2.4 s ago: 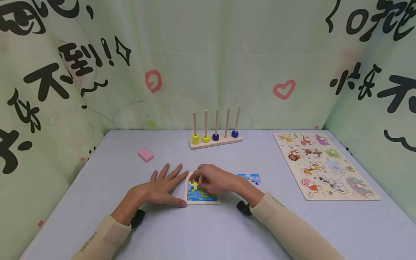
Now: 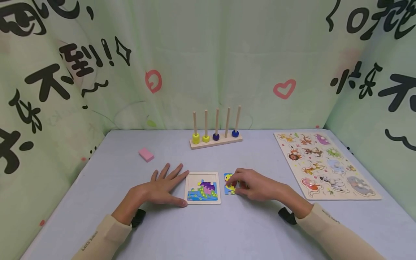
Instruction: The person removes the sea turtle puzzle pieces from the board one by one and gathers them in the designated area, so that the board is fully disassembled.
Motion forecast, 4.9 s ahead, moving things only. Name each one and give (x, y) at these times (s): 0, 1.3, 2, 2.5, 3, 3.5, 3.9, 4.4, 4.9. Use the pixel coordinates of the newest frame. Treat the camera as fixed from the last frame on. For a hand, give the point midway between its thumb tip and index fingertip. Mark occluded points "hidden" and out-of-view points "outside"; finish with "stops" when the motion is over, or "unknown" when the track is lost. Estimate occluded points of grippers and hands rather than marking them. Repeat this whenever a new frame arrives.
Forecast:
right hand: (237, 189) (237, 188) (217, 182) (208, 184) (207, 187) (207, 187) (207, 187) (208, 185) (209, 183)

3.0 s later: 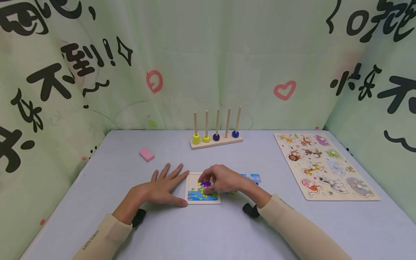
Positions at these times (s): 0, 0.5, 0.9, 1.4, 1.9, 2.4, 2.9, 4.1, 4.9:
purple, pink and yellow puzzle piece: (203, 187) (202, 187) (202, 187) (203, 187) (203, 186) (203, 185) (203, 185) (211, 183) (238, 182)
right hand: (207, 187) (207, 187) (207, 187) (208, 185) (209, 183) (209, 183) (209, 182) (218, 180) (244, 178)

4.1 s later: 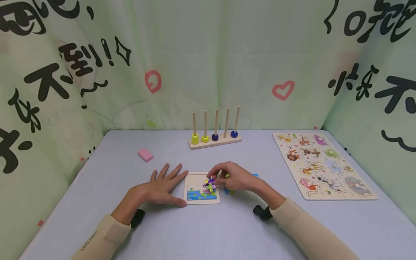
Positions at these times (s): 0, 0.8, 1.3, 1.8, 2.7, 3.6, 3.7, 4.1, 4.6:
purple, pink and yellow puzzle piece: (210, 183) (237, 182) (244, 188) (244, 189) (244, 189) (244, 191) hidden hidden hidden
right hand: (217, 180) (243, 178) (249, 184) (248, 186) (249, 186) (239, 183) (235, 184) (222, 185) (213, 188)

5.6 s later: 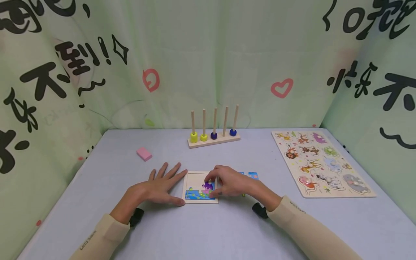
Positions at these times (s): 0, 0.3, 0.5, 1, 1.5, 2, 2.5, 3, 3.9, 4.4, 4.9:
purple and blue puzzle piece: (209, 186) (209, 186) (209, 185) (209, 185) (209, 186) (209, 185) (214, 184) (232, 184) (256, 187) stops
right hand: (213, 189) (213, 188) (213, 188) (214, 186) (214, 186) (214, 185) (221, 183) (237, 184) (259, 186) stops

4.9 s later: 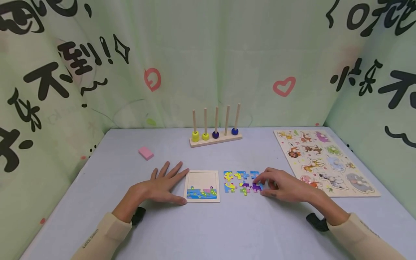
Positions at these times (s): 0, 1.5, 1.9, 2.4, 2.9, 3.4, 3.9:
right hand: (261, 188) (262, 187) (251, 184) (218, 189) (203, 191) (197, 193) (198, 193)

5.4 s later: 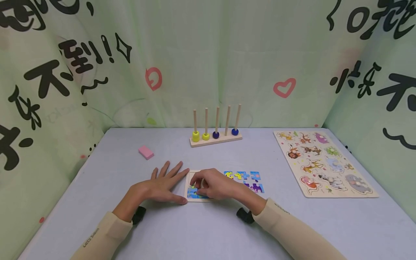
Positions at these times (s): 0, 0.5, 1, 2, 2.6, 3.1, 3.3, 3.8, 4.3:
blue corner puzzle piece: (192, 193) (192, 193) (193, 192) (194, 191) (221, 191) (231, 199) stops
right hand: (200, 189) (199, 189) (199, 188) (201, 186) (227, 187) (238, 195) stops

